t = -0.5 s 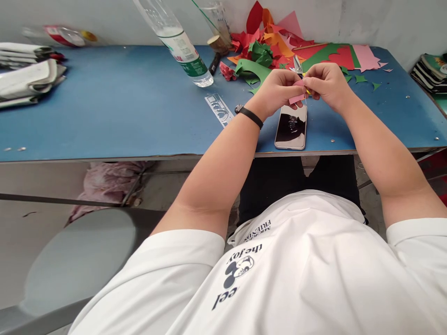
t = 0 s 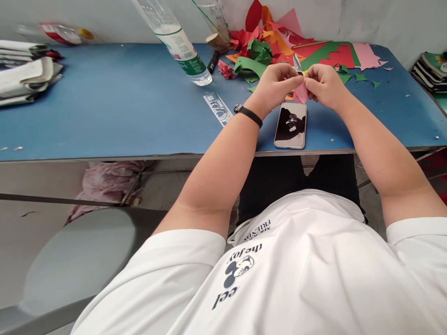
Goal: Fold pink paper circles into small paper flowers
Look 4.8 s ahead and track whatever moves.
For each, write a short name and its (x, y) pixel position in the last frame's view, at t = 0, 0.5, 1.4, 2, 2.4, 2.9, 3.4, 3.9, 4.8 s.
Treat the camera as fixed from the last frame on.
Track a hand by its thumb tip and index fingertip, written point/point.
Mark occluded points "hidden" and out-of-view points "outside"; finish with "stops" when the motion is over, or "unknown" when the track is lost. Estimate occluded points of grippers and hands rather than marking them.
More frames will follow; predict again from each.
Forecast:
left hand: (306, 76)/(296, 87) (306, 74)/(299, 78) (303, 87)/(295, 78) (302, 79)/(296, 81) (303, 82)/(296, 79) (304, 80)/(294, 79) (299, 82)/(291, 70) (307, 77)/(295, 76) (301, 78)/(291, 81)
right hand: (304, 83)/(306, 84) (296, 82)/(302, 80) (307, 80)/(302, 76) (306, 79)/(303, 77) (305, 79)/(302, 77) (309, 75)/(306, 73) (304, 79)/(302, 76) (305, 83)/(306, 83) (307, 81)/(306, 81)

